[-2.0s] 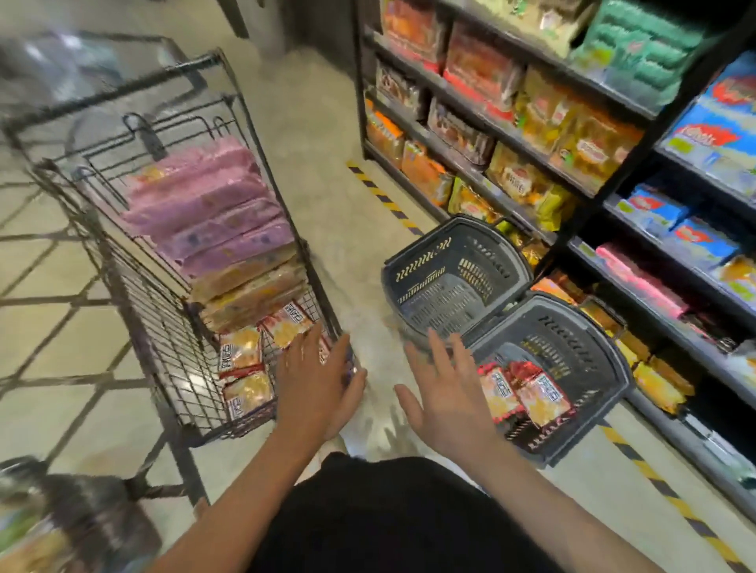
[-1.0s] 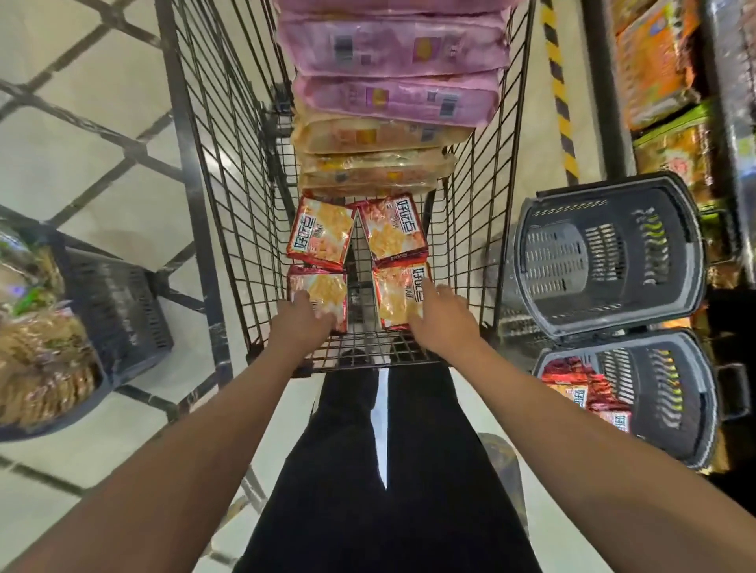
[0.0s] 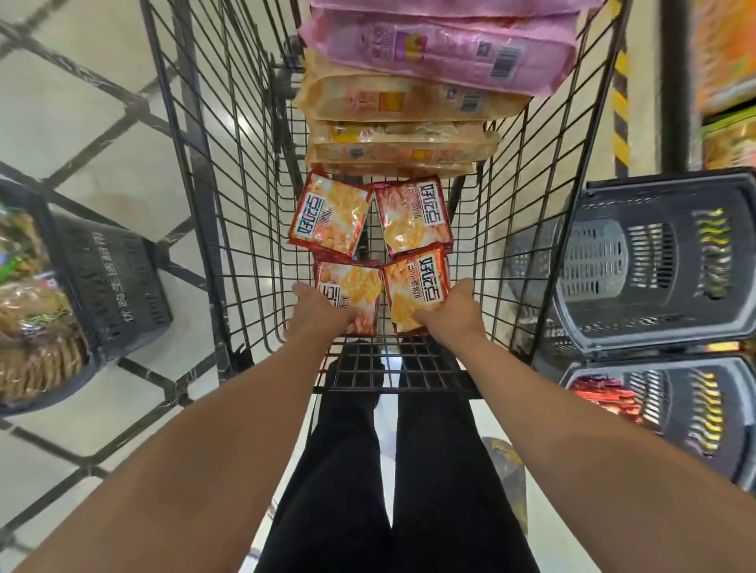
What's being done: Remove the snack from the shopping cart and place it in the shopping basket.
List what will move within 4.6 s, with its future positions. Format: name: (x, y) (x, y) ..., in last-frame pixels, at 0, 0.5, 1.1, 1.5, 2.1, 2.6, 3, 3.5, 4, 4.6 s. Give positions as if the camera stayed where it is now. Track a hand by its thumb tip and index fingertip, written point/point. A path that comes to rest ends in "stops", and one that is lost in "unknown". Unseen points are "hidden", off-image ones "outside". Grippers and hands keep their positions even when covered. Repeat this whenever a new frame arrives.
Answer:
dark red cracker packet: (348, 298) (344, 288) (401, 317) (555, 456) (658, 572) (619, 492) (575, 441) (560, 417) (608, 449) (599, 441)
orange-red cracker packet: (417, 288) (450, 297) (612, 432) outside outside outside (647, 500) (612, 454) (651, 482) (649, 477)
left hand: (364, 308)/(301, 289) (340, 298)/(292, 276) (361, 313)/(354, 309) (610, 472)/(571, 439) outside (688, 541)/(687, 507) (622, 464)/(620, 444) (600, 438)/(598, 413) (668, 487)/(666, 451) outside
right hand: (418, 312)/(448, 293) (456, 306)/(512, 294) (699, 504)/(703, 472) outside outside outside (691, 529)/(683, 544) (648, 487)/(650, 489) (687, 548)/(675, 523) outside

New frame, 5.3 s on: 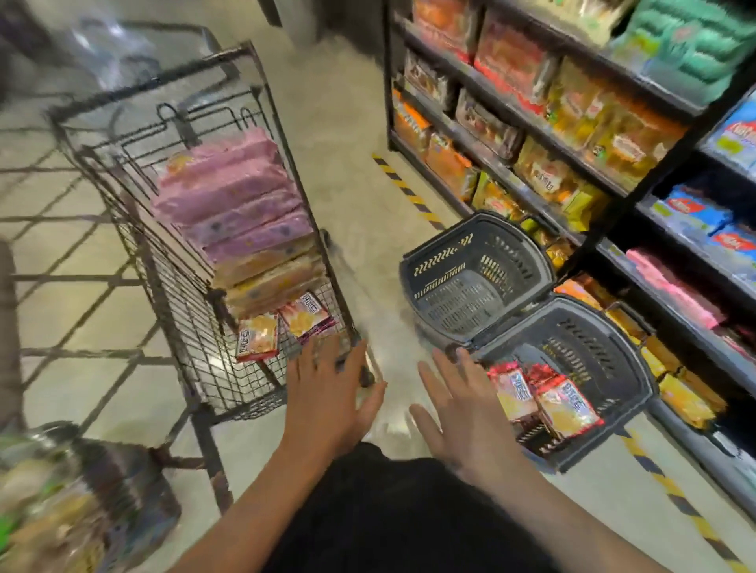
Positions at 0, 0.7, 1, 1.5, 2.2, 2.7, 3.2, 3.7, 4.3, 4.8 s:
orange-red cracker packet: (257, 337) (257, 337) (257, 337) (256, 334) (247, 340) (227, 327) (287, 334) (456, 389) (522, 412) (520, 396)
dark red cracker packet: (305, 314) (305, 314) (305, 314) (301, 313) (291, 307) (297, 293) (388, 346) (579, 450) (641, 468) (590, 412)
left hand: (379, 381)/(358, 347) (227, 341)/(216, 329) (250, 337)/(236, 329) (265, 341)/(229, 352) (250, 347)/(224, 345) (202, 327)/(190, 324) (257, 327)/(258, 313) (439, 374)/(432, 355) (522, 406)/(510, 387) (509, 385)/(506, 372)
right hand: (415, 407)/(425, 371) (263, 341)/(281, 315) (272, 329)/(291, 308) (300, 320)/(331, 304) (296, 311)/(304, 299) (308, 287)/(325, 276) (418, 336)/(414, 333) (628, 469)/(618, 460) (662, 486)/(680, 500) (605, 426)/(615, 432)

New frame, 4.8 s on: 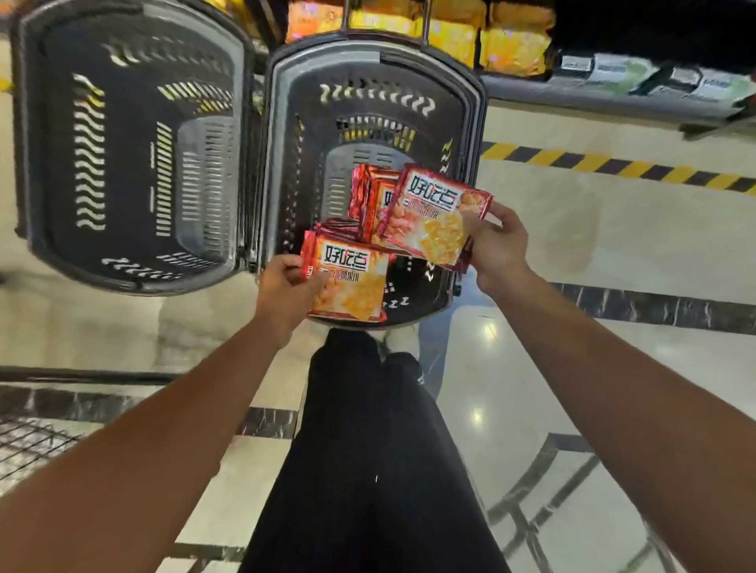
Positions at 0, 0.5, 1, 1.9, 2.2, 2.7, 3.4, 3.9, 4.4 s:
orange-red cracker packet: (348, 278) (349, 283) (352, 287) (366, 285) (365, 286) (359, 274) stops
dark red cracker packet: (433, 217) (413, 221) (414, 223) (415, 214) (415, 214) (410, 232) stops
left hand: (325, 280)/(306, 267) (321, 276)/(308, 268) (328, 282)/(309, 274) (350, 285)/(318, 281) (350, 289)/(317, 283) (343, 301)/(302, 285) outside/(157, 478) unknown
right hand: (460, 217)/(476, 211) (440, 215)/(441, 207) (437, 237)/(457, 220) (432, 244)/(449, 226) (431, 248)/(448, 232) (435, 290)/(444, 268) (359, 572)/(375, 433) unknown

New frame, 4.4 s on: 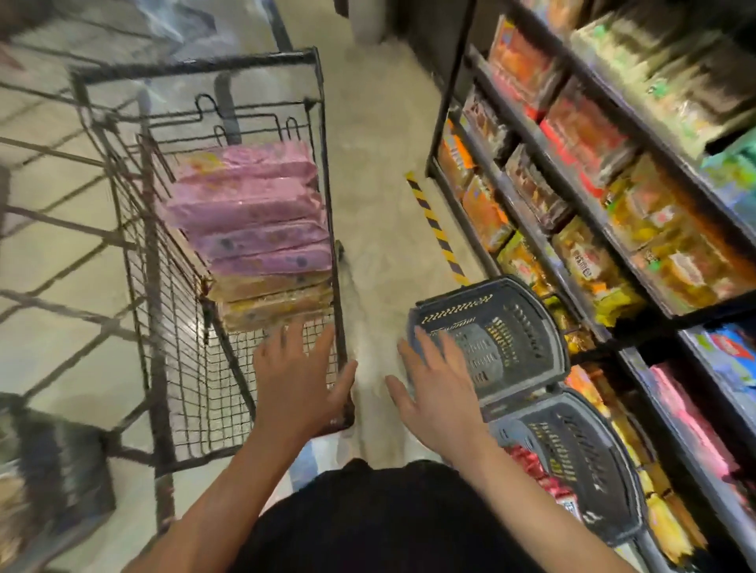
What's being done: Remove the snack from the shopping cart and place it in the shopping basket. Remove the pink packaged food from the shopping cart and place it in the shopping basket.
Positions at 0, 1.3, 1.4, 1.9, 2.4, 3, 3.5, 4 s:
pink Swiss roll package: (240, 189) (240, 189) (240, 189) (240, 189) (253, 203) (255, 189) (317, 162) (456, 201)
pink Swiss roll package: (244, 161) (244, 161) (244, 161) (244, 161) (251, 158) (261, 155) (277, 131) (383, 180)
left hand: (349, 362)/(327, 330) (245, 266)/(205, 279) (249, 250)/(212, 266) (260, 159)/(228, 187) (260, 183)/(259, 222) (257, 178)/(250, 192) (319, 151)/(323, 165) (459, 196)/(459, 203)
right hand: (390, 379)/(402, 347) (264, 241)/(249, 227) (266, 223)/(252, 213) (271, 145)/(251, 139) (269, 160)/(246, 138) (276, 158)/(264, 156) (306, 124)/(272, 123) (395, 162)/(376, 177)

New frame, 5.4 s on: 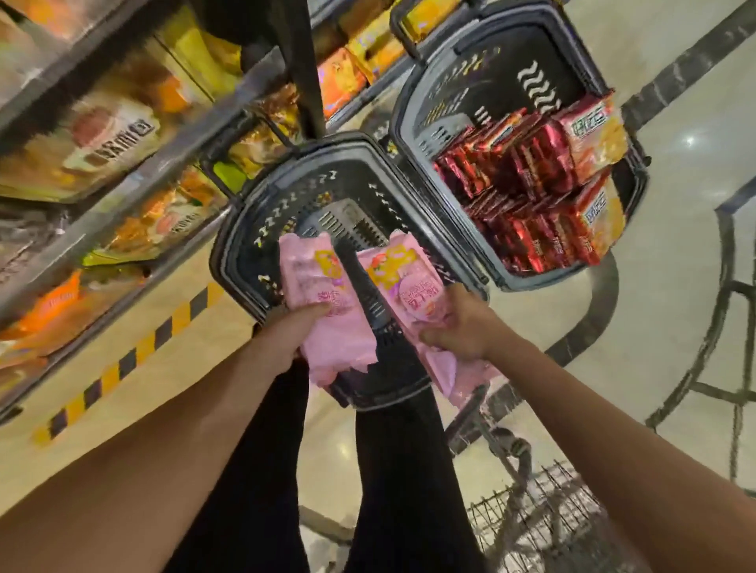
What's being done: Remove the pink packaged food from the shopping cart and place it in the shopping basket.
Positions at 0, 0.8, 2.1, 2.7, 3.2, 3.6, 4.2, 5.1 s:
pink Swiss roll package: (327, 305) (335, 270) (337, 324) stops
pink Swiss roll package: (425, 313) (363, 243) (366, 257) stops
left hand: (335, 307)/(324, 308) (345, 289)/(339, 292) (284, 361)/(266, 293) outside outside outside outside outside
right hand: (416, 337)/(442, 303) (377, 267)/(382, 247) (353, 394)/(394, 348) outside outside outside outside outside

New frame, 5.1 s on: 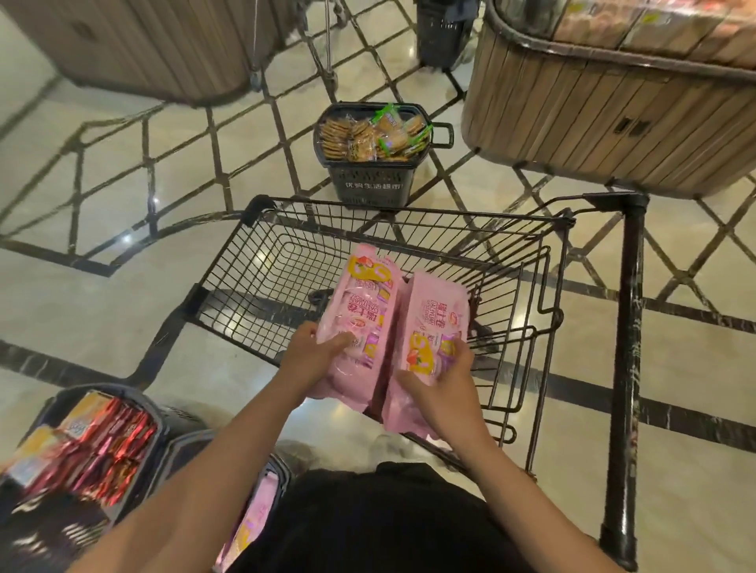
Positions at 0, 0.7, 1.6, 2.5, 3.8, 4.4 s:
pink Swiss roll package: (359, 326) (124, 516) outside (241, 535) outside outside
pink Swiss roll package: (426, 351) (216, 411) (138, 531) (202, 531) (178, 535) (178, 535)
left hand: (356, 334)/(334, 332) (134, 532)/(131, 532) outside (250, 514)/(259, 515) outside outside
right hand: (400, 374)/(446, 334) (199, 481)/(206, 389) (137, 554)/(108, 533) (221, 502)/(196, 512) (125, 555)/(107, 546) outside

